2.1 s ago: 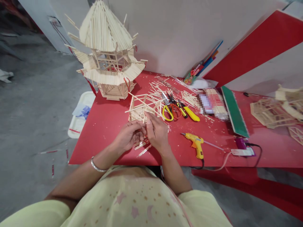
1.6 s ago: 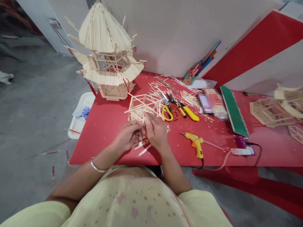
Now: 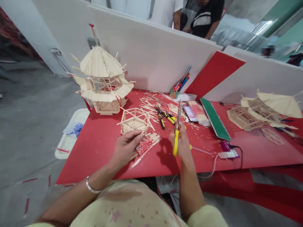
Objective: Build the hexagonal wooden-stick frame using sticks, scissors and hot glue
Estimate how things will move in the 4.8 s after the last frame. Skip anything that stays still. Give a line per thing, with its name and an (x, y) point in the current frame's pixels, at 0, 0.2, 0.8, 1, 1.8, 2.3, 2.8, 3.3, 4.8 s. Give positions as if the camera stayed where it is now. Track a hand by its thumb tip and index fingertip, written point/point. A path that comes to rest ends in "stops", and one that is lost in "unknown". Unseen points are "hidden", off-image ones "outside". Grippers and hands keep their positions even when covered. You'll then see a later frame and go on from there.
yellow-handled scissors: (177, 131) (170, 136) (146, 154) (147, 155) (147, 161) (150, 164) (154, 164) (148, 160) (143, 155)
short wooden stick: (143, 132) (145, 136) (136, 140) (137, 140) (141, 146) (144, 150) (144, 145) (142, 147) (137, 140)
left hand: (144, 136)/(144, 133) (146, 138)/(146, 135) (139, 142)/(139, 139) (138, 142)/(140, 142) (140, 147)/(144, 148) (142, 151)/(146, 153) (143, 147)/(144, 146) (144, 149)/(143, 148) (140, 142)/(136, 142)

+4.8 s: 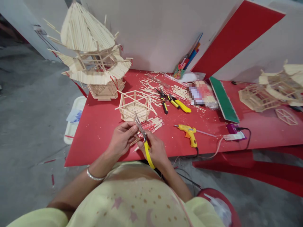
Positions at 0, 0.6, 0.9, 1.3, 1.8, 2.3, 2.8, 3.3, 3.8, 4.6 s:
yellow-handled scissors: (145, 140) (145, 140) (146, 139) (145, 140) (147, 141) (172, 103) (168, 101) stops
short wooden stick: (137, 125) (136, 124) (137, 124) (138, 125) (139, 126) (136, 123) (132, 116) (133, 111) (135, 115) (135, 117)
left hand: (140, 127)/(136, 128) (139, 126)/(136, 127) (139, 125)/(137, 126) (140, 127)/(137, 127) (142, 129)/(138, 130) (138, 128)/(135, 126) (136, 120)/(131, 119) (136, 112)/(133, 120) (136, 114)/(135, 118) (135, 116)/(135, 119)
right hand: (139, 142)/(139, 134) (139, 142)/(139, 134) (140, 141)/(139, 133) (139, 141)/(138, 135) (139, 143)/(139, 137) (171, 106)/(176, 103) (144, 112)/(141, 112) (137, 106)/(136, 106) (135, 106)/(136, 106) (135, 104)/(138, 110)

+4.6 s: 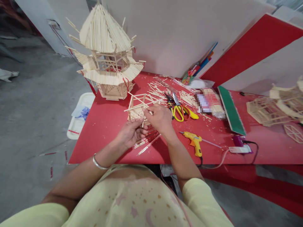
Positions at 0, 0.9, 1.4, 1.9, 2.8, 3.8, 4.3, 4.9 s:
yellow-handled scissors: (178, 108) (178, 108) (178, 108) (178, 108) (178, 108) (178, 108) (180, 108) (172, 141)
short wooden stick: (143, 120) (142, 119) (142, 119) (142, 119) (143, 118) (153, 130) (151, 128) (150, 126)
left hand: (143, 120)/(144, 123) (143, 122)/(141, 125) (142, 122)/(140, 125) (142, 121)/(140, 124) (145, 123)/(142, 128) (157, 134)/(154, 128) (155, 131)/(152, 130) (153, 130)/(150, 125)
right hand: (145, 108)/(147, 114) (145, 108)/(146, 112) (145, 108)/(146, 112) (145, 108)/(146, 112) (145, 109)/(146, 113) (180, 113)/(182, 106) (180, 111)/(183, 105) (166, 138)/(172, 125)

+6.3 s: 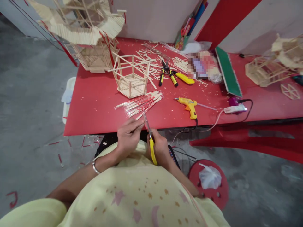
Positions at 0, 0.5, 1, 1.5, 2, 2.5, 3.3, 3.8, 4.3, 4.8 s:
yellow-handled scissors: (151, 139) (155, 141) (152, 143) (153, 144) (154, 142) (156, 136) (177, 82) (152, 110) (155, 114) (152, 111)
short wooden stick: (143, 123) (148, 127) (146, 130) (148, 130) (150, 132) (144, 122) (132, 91) (134, 95) (139, 97) (138, 95)
left hand: (145, 124)/(148, 123) (147, 128)/(150, 126) (148, 131)/(149, 129) (150, 132)/(151, 128) (151, 132)/(153, 130) (144, 125)/(144, 122) (136, 94)/(134, 92) (136, 97)/(135, 96) (139, 100)/(139, 98) (141, 96)/(139, 96)
right hand: (150, 139)/(147, 132) (151, 142)/(149, 135) (150, 144)/(149, 133) (151, 144)/(148, 134) (151, 142)/(149, 132) (150, 136)/(150, 130) (168, 81)/(173, 76) (145, 113)/(149, 103) (148, 114)/(151, 111) (145, 115)/(149, 104)

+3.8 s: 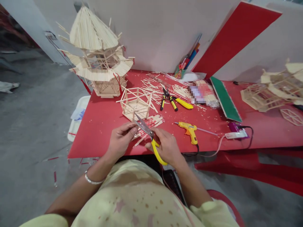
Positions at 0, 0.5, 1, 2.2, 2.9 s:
yellow-handled scissors: (152, 139) (155, 143) (152, 138) (171, 97) (171, 97)
short wooden stick: (137, 125) (141, 128) (140, 126) (134, 114) (134, 106)
left hand: (138, 129)/(137, 126) (141, 131)/(141, 127) (142, 128)/(140, 126) (138, 119)/(135, 121) (135, 109)/(132, 117)
right hand: (146, 142)/(149, 131) (148, 143)/(151, 138) (145, 142)/(150, 131) (165, 100)/(164, 102) (138, 100)/(140, 98)

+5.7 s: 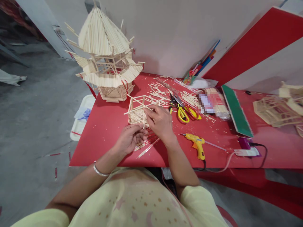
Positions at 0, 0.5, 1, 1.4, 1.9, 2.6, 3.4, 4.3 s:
right hand: (147, 115)/(142, 109) (147, 115)/(142, 109) (148, 114)/(142, 109) (148, 115)/(142, 109) (150, 116)/(142, 109) (151, 117)/(143, 108) (165, 108)/(159, 104) (148, 114)/(141, 110)

